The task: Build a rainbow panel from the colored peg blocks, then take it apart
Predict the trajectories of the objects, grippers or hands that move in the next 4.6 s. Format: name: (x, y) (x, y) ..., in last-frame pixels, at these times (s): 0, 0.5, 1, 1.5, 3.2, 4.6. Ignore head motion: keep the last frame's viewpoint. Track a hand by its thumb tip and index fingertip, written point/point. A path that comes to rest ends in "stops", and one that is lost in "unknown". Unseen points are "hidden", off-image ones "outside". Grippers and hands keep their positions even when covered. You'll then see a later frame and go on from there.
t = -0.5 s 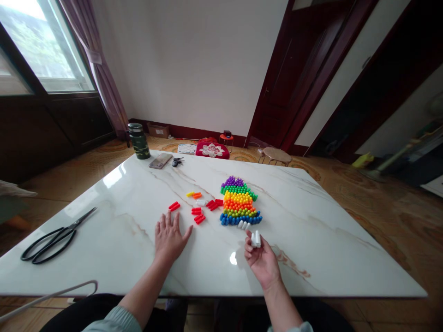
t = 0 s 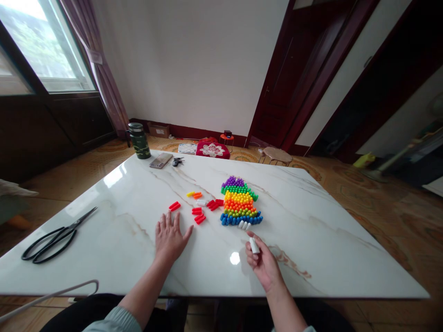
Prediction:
white peg block: (254, 245) (246, 249) (241, 246) (257, 236) hidden (253, 226)
white peg block: (201, 202) (201, 202) (201, 202) (201, 202) (198, 202) (262, 225)
right hand: (253, 239)/(249, 235) (247, 241)/(245, 237) (244, 246)/(245, 241) (261, 237)/(258, 234) (196, 200)/(195, 201) (265, 228)/(265, 221)

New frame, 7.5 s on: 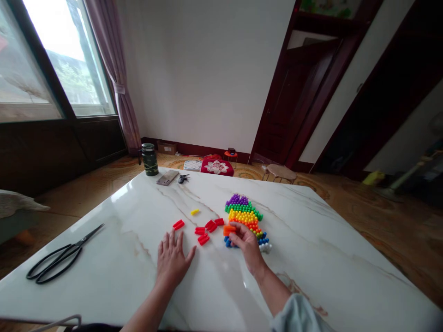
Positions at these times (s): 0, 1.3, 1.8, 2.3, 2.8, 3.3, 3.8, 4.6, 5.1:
red peg block: (210, 226) (210, 226) (210, 226) (210, 226) (210, 226) (213, 223) (220, 251) (240, 249) (238, 249)
left hand: (193, 247)/(181, 232) (193, 247)/(181, 232) (191, 247)/(181, 233) (180, 244)/(184, 239) (201, 240)/(204, 232) (215, 230)/(218, 222) (223, 253)/(225, 248) (236, 249)/(237, 249) (234, 266)/(242, 257)
right hand: (231, 232)/(232, 224) (245, 240)/(248, 222) (218, 288)/(213, 271) (243, 296)/(236, 270) stops

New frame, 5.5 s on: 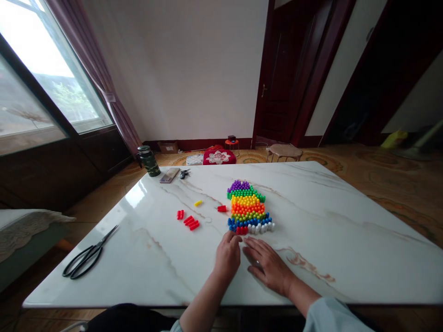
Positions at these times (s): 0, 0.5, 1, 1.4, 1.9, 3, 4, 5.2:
red peg block: (222, 208) (222, 208) (222, 208) (222, 208) (217, 221) (236, 245) (232, 231) (233, 232)
red peg block: (194, 225) (194, 225) (194, 225) (194, 225) (194, 225) (194, 225) (194, 225) (218, 257)
red peg block: (189, 220) (189, 220) (189, 220) (189, 220) (189, 220) (189, 220) (189, 220) (207, 261)
left hand: (236, 244)/(243, 240) (231, 235)/(226, 219) (225, 240)/(226, 221) (215, 220)/(220, 207) (215, 223)/(221, 221) (237, 245)/(240, 243) (230, 234)/(231, 230) (223, 248)/(223, 239)
right hand: (251, 269)/(243, 249) (249, 267)/(241, 245) (243, 258)/(238, 243) (244, 258)/(238, 244) stops

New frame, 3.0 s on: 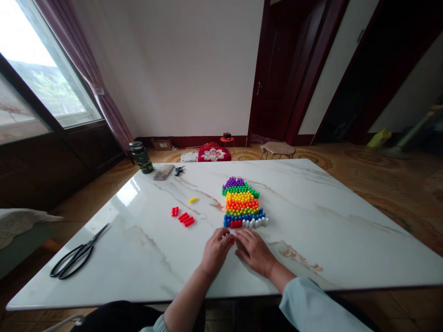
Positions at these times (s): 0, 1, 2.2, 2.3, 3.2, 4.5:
red peg block: (230, 240) (227, 226) (228, 227) (228, 227) (228, 227) hidden
red peg block: (189, 221) (189, 221) (216, 240) (216, 240) (220, 244) (228, 233)
red peg block: (183, 217) (183, 217) (208, 236) (209, 236) hidden (208, 239)
red peg block: (175, 211) (175, 211) hidden hidden hidden (207, 248)
left hand: (231, 240)/(235, 238) (225, 229)/(226, 226) (218, 243)/(218, 234) (218, 244)/(218, 236) (217, 248)/(217, 247) (205, 228)/(210, 237)
right hand: (237, 250)/(233, 235) (238, 250)/(234, 237) (238, 249)/(234, 239) (237, 249)/(233, 239) (216, 250)/(220, 243) (224, 233)/(224, 232)

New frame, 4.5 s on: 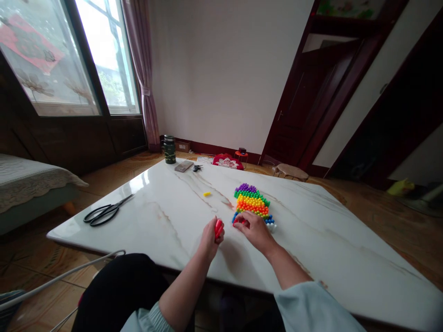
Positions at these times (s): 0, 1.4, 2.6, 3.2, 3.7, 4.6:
yellow peg block: (207, 195) (207, 195) (207, 195) (207, 195) (207, 195) (212, 202)
red peg block: (219, 227) (254, 226) hidden (251, 228) stops
red peg block: (217, 233) (225, 236) (238, 225) (261, 232) stops
left hand: (218, 216)/(221, 225) (223, 224)/(227, 222) (228, 222)/(232, 220) (224, 228)/(224, 225) (228, 229)/(226, 227) (214, 208)/(216, 206)
right hand: (236, 224)/(236, 222) (257, 229)/(252, 229) (241, 226)/(236, 224) (267, 233)/(262, 231) (241, 234)/(239, 236) (214, 257)/(214, 246)

